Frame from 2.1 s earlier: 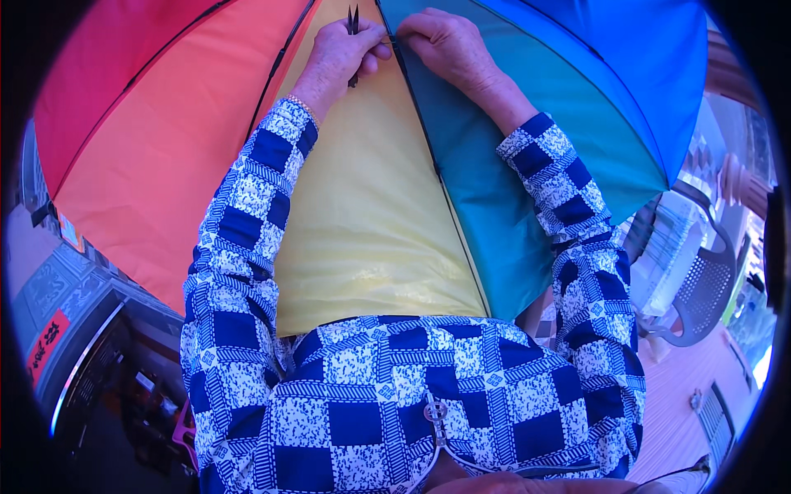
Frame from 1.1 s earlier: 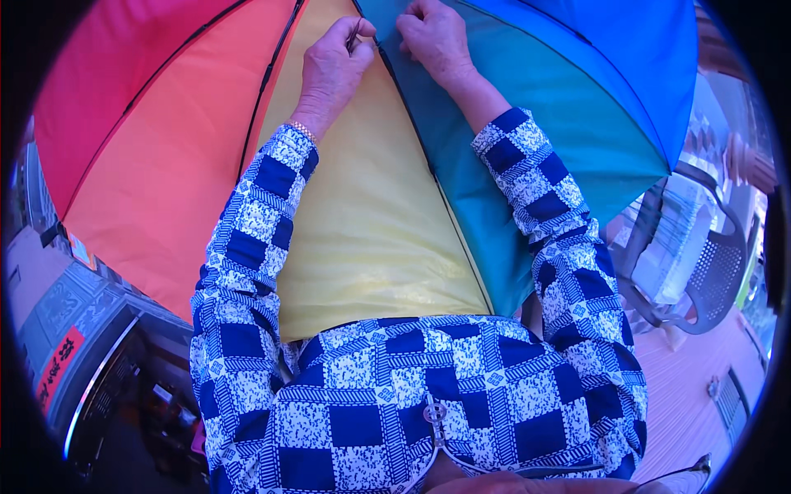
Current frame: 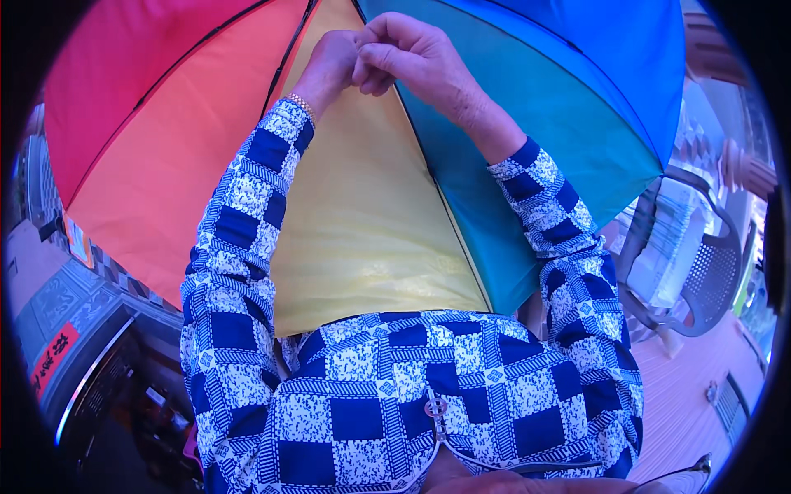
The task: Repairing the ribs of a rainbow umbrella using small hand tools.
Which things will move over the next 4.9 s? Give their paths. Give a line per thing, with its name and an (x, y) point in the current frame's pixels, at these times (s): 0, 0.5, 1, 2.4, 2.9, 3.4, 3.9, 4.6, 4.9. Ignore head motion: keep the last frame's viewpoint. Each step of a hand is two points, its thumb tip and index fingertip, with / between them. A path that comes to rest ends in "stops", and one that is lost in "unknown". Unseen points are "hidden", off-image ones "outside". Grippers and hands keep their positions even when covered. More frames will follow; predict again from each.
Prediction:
black thread snips: (355, 46) (357, 43) (356, 46) (351, 46) (344, 48) (343, 50) (349, 41) (372, 38) (375, 47)
sewing needle with thread: (396, 43) (391, 61) (388, 56) (386, 51) (380, 49) (378, 52) (392, 36) (415, 13) (457, 7)
left hand: (375, 44)/(377, 53) (383, 53)/(376, 59) (380, 54)/(375, 60) (377, 48)/(374, 52) (371, 44)/(369, 50) (369, 46)/(369, 52) (372, 46)/(367, 48) (376, 46)/(367, 39) (377, 57)/(365, 46)
right hand: (376, 44)/(368, 50) (398, 44)/(384, 39) (413, 52)/(398, 44) (400, 45)/(393, 40) (396, 37)/(399, 38) (385, 49)/(381, 46) (390, 35)/(387, 39) (438, 2)/(433, 6) (458, 8)/(443, 12)

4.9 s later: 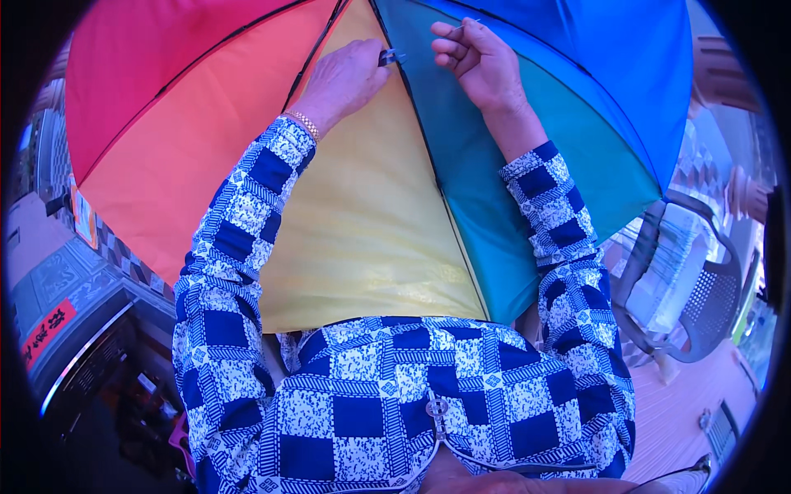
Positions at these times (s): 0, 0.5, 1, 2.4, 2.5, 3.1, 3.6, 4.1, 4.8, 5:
rainbow umbrella: (374, 167) (377, 171) (385, 154) (396, 89) (393, 88) (389, 101) (395, 108) (388, 110) (385, 114) (384, 116)
black thread snips: (386, 57) hidden hidden (373, 87) (374, 87) (354, 82) (355, 115) (350, 122) stops
sewing needle with thread: (471, 20) (458, 17) hidden hidden hidden hidden (393, 101) (400, 102) (393, 109) (393, 109)
left hand: (388, 67)/(376, 55) (384, 66)/(376, 62) outside (378, 96)/(362, 98) (377, 95)/(362, 97) (377, 87)/(372, 100) (365, 89)/(372, 96) (357, 98)/(359, 100) stops
right hand: (471, 21)/(456, 24) (462, 19)/(453, 27) (489, 185)/(487, 176) (616, 165)/(612, 160) (614, 165)/(610, 159) (635, 159)/(631, 143) (416, 99)/(408, 96) (410, 103)/(409, 101) (404, 111)/(402, 111) (405, 111)/(403, 110)

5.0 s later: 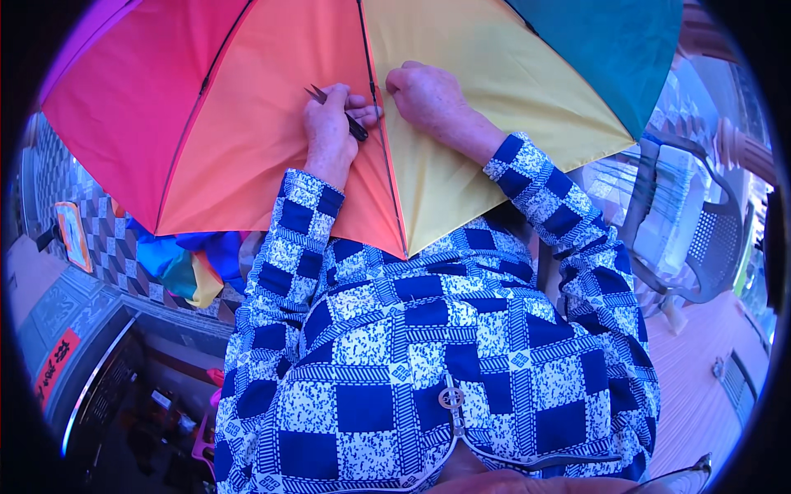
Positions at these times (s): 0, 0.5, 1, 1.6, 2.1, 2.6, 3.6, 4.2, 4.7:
rainbow umbrella: (377, 99) (376, 103) (374, 105) (372, 109) (380, 112) (394, 113) (399, 118) stops
black thread snips: (339, 114) (336, 114) (340, 120) (340, 107) (339, 110) (351, 109) (361, 107) stops
sewing needle with thread: (386, 90) (383, 90) (375, 90) (370, 91) (368, 95) (380, 92) (389, 94) (390, 96) (398, 96)
left hand: (341, 85)/(344, 88) (339, 86)/(342, 88) (344, 91)/(347, 94) (360, 89)/(361, 91) (353, 93)/(355, 94) (362, 94)/(364, 95) (374, 97)/(377, 98) (382, 93)/(381, 97) (383, 92)/(381, 98)
right hand: (399, 90)/(396, 90) (400, 88)/(394, 90) (383, 88)/(379, 87) (378, 89)/(375, 85) (382, 100)/(391, 97) (394, 102)/(403, 104) (404, 108)/(406, 105) (401, 111)/(400, 108) (407, 96)/(405, 92)

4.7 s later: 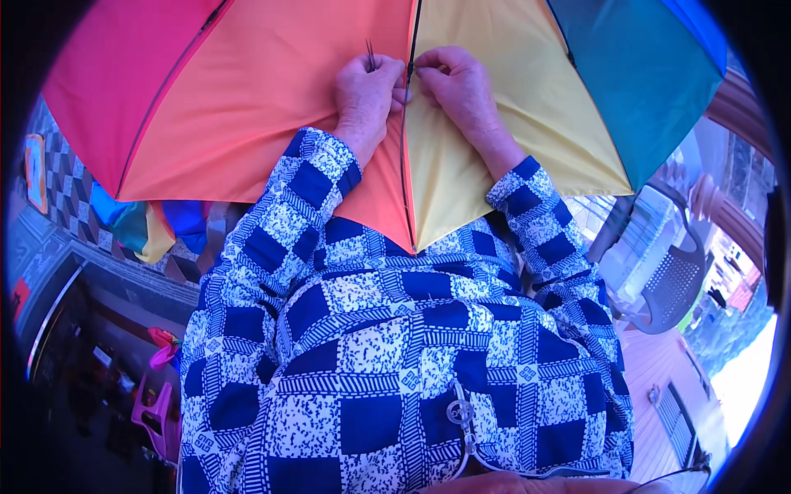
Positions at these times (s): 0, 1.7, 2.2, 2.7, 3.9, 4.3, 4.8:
rainbow umbrella: (405, 96) (388, 93) (386, 96) (386, 96) (390, 95) (404, 100) (407, 108)
black thread snips: (372, 65) (348, 85) (347, 86) (349, 83) (353, 71) (362, 76) (378, 72)
sewing needle with thread: (414, 69) (399, 73) (398, 75) (391, 72) (400, 73) (412, 77) (424, 82)
left hand: (401, 60)/(396, 67) (365, 60)/(368, 64) (365, 61)/(367, 65) (375, 63)/(376, 69) (376, 62)/(377, 68) (379, 68)/(381, 71) (400, 68)/(400, 74)
right hand: (424, 72)/(423, 67) (415, 75)/(414, 72) (413, 76)/(411, 72) (399, 70)/(397, 64) (414, 76)/(411, 69) (425, 81)/(424, 74) (435, 84)/(434, 79)

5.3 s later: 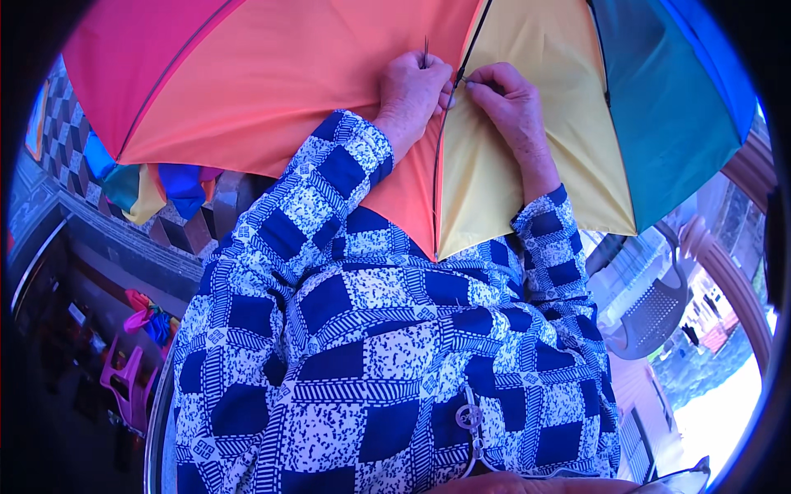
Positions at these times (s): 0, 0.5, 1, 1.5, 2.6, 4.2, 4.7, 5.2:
rainbow umbrella: (440, 105) (441, 104) (457, 115) (459, 115) (445, 113) (449, 110) (450, 111) hidden
black thread snips: (425, 61) (421, 61) (436, 69) (442, 77) (425, 74) (426, 72) (428, 72) hidden
sewing needle with thread: (463, 82) (462, 81) (477, 94) hidden (464, 92) (468, 91) (469, 92) hidden
left hand: (450, 65)/(446, 72) (446, 64)/(443, 71) (460, 73)/(457, 83) (457, 82)/(460, 94) (451, 81)/(446, 90) stops
right hand: (472, 88)/(473, 80) (472, 88)/(473, 83) (485, 101)/(488, 95) (489, 108)/(491, 100) (475, 98)/(476, 92) (478, 99)/(483, 94) (479, 99)/(485, 93) unknown

